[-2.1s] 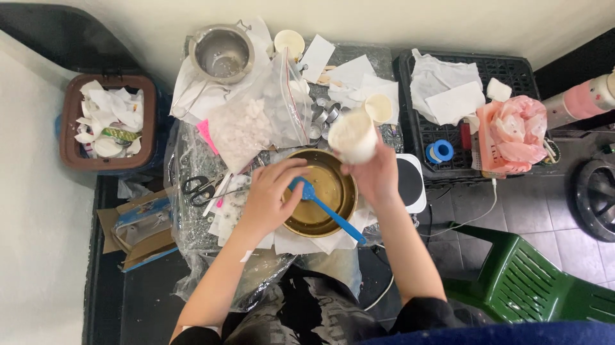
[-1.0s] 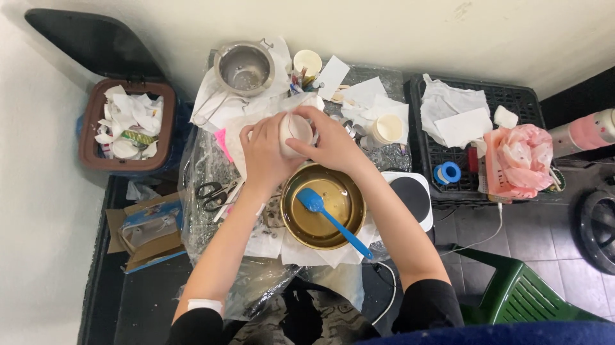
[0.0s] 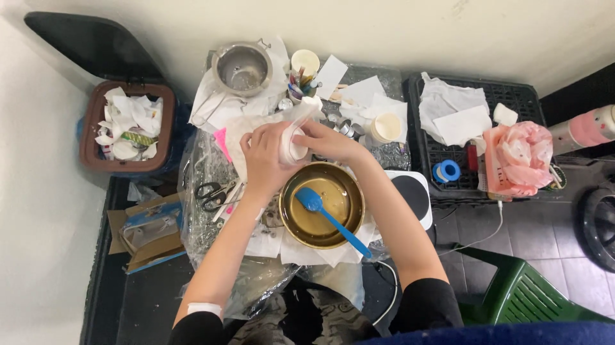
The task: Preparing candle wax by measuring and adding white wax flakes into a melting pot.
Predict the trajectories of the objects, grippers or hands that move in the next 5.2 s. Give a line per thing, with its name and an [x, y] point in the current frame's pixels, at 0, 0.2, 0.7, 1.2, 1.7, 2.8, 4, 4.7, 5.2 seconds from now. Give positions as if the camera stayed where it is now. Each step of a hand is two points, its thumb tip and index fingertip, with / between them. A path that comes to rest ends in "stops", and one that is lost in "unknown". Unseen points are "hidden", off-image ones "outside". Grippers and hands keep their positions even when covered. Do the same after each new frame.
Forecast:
white paper cup: [293, 144] [292, 146] [293, 148] [297, 136] [293, 136] [296, 141] [318, 126] [341, 200] [334, 194]
clear zip bag of wax flakes: [258, 134] [260, 134] [264, 133] [271, 134] [269, 130] [269, 132] [277, 136] [284, 135] [284, 135]
left hand: [306, 162]/[288, 125] [307, 161]/[290, 126] [302, 165]/[290, 130] [303, 162]/[265, 113] [302, 155]/[277, 121] [309, 171]/[281, 120] [300, 174]/[272, 118] [350, 217]/[336, 177] [343, 209]/[325, 174]
right hand: [295, 136]/[290, 124] [296, 144]/[287, 139] [295, 149]/[290, 134] [311, 129]/[300, 117] [301, 132]/[293, 122] [299, 152]/[294, 126] [330, 115]/[324, 101] [389, 200]/[380, 171] [374, 189]/[339, 186]

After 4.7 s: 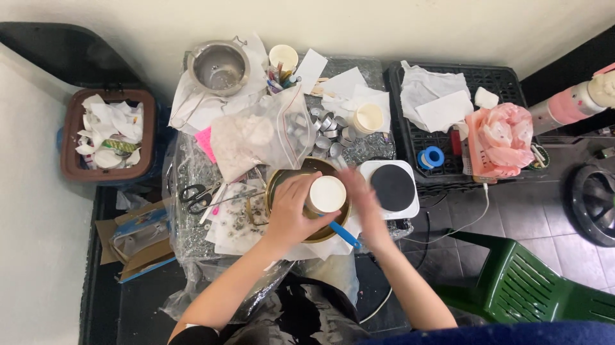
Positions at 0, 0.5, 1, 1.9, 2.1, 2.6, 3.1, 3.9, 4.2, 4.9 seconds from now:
white paper cup: [325, 196] [320, 191] [304, 188] [310, 194] [309, 194] [308, 194] [320, 200] [382, 116] [377, 115] [373, 114]
left hand: [336, 212]/[319, 173] [329, 205]/[309, 171] [307, 196]/[294, 173] [306, 198]/[305, 179] [307, 202]/[301, 183] [317, 214]/[294, 185] [323, 224]/[319, 186] [298, 209]/[307, 200] [294, 209]/[298, 202] [251, 170]/[231, 146]
right hand: [373, 193]/[364, 165] [360, 182]/[325, 182] [334, 196]/[326, 184] [326, 209]/[321, 182] [322, 217]/[315, 199] [323, 214]/[323, 203] [329, 203]/[326, 182] [372, 126]/[394, 101] [367, 126]/[387, 101] [264, 142]/[262, 122]

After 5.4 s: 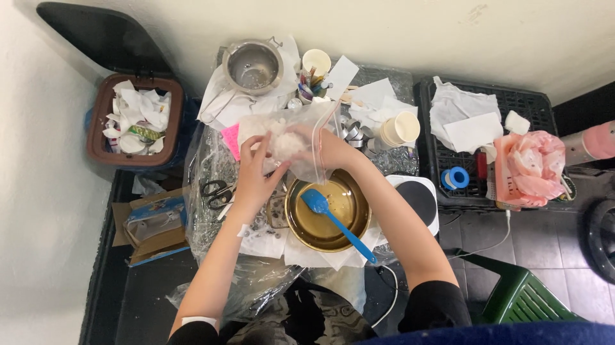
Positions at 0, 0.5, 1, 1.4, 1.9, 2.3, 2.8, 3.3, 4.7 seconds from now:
left hand: [290, 166]/[270, 132] [287, 157]/[271, 134] [287, 152]/[268, 133] [292, 156]/[275, 133] [291, 162]/[275, 125] [291, 155]/[275, 130] [295, 154]/[277, 129] [283, 147]/[265, 125] [286, 146]/[274, 127]
right hand: [295, 160]/[286, 130] [289, 154]/[295, 126] [290, 147]/[295, 127] [291, 157]/[288, 128] [289, 145]/[292, 125] [290, 136]/[291, 125] [292, 145]/[300, 117] [286, 135]/[279, 127] [284, 133]/[278, 131]

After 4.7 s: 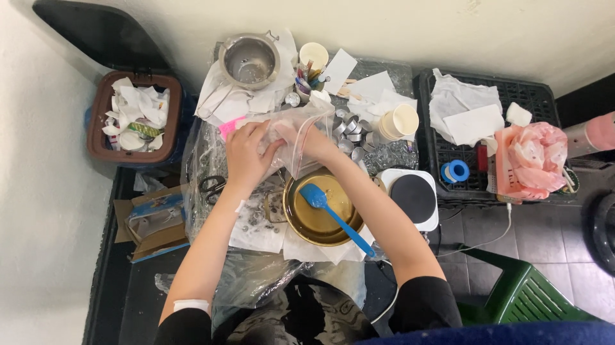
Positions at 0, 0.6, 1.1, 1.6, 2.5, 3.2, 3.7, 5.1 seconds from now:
right hand: [280, 129]/[273, 127] [285, 123]/[278, 117] [291, 141]/[283, 119] [296, 136]/[303, 107] [276, 129]/[285, 122] [289, 134]/[292, 132] [277, 126]/[291, 109] [294, 124]/[284, 107]

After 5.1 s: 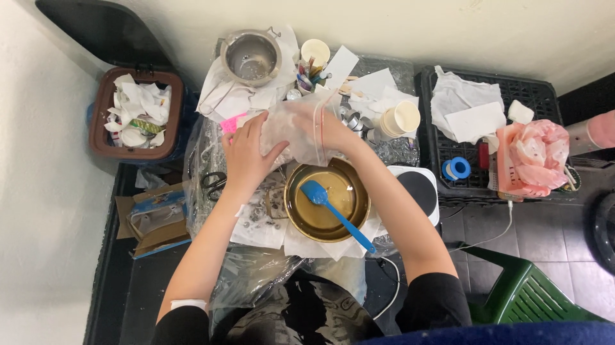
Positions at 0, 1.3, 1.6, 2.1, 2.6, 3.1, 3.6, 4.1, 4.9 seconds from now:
clear zip bag of wax flakes: [292, 129] [293, 129] [293, 129] [293, 129] [293, 129] [293, 129] [293, 129] [263, 116] [326, 81]
left hand: [287, 145]/[265, 114] [354, 212]/[355, 173] [341, 190]/[350, 167] [367, 244]/[370, 200] [366, 232]/[367, 193] [365, 230]/[371, 186] [296, 170]/[296, 155] [240, 140]/[229, 113] [317, 110]/[309, 86]
right hand: [297, 122]/[287, 105] [378, 179]/[342, 181] [374, 180]/[347, 174] [370, 169]/[335, 171] [351, 188]/[341, 172] [389, 182]/[356, 170] [341, 164]/[348, 139] [292, 107]/[300, 108] [410, 48]/[376, 48]

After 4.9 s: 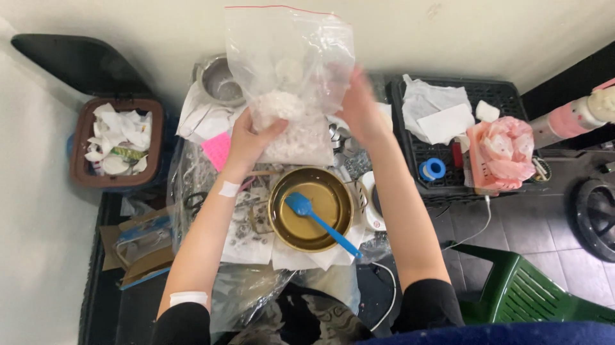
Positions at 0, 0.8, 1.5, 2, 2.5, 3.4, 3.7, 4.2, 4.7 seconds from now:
clear zip bag of wax flakes: [288, 96] [317, 89] [362, 41] [366, 54] [350, 62] [349, 68] stops
blue silicone spatula: [321, 222] [321, 222] [321, 222] [321, 222] [321, 222] [321, 222] [321, 222] [337, 212] [328, 202]
left hand: [285, 124]/[275, 101] [319, 102]/[304, 86] [352, 73]/[330, 28] [324, 74]/[325, 54] [337, 106]/[336, 91] [347, 241]/[335, 197] [306, 220]/[298, 194] [268, 217]/[259, 202] [264, 220]/[255, 201]
right hand: [366, 58]/[334, 59] [324, 103]/[324, 87] [355, 78]/[360, 57] [370, 57]/[371, 42] [367, 71]/[390, 51] [312, 204]/[313, 178] [345, 210]/[350, 193] [360, 221]/[366, 212] [346, 207]/[347, 203]

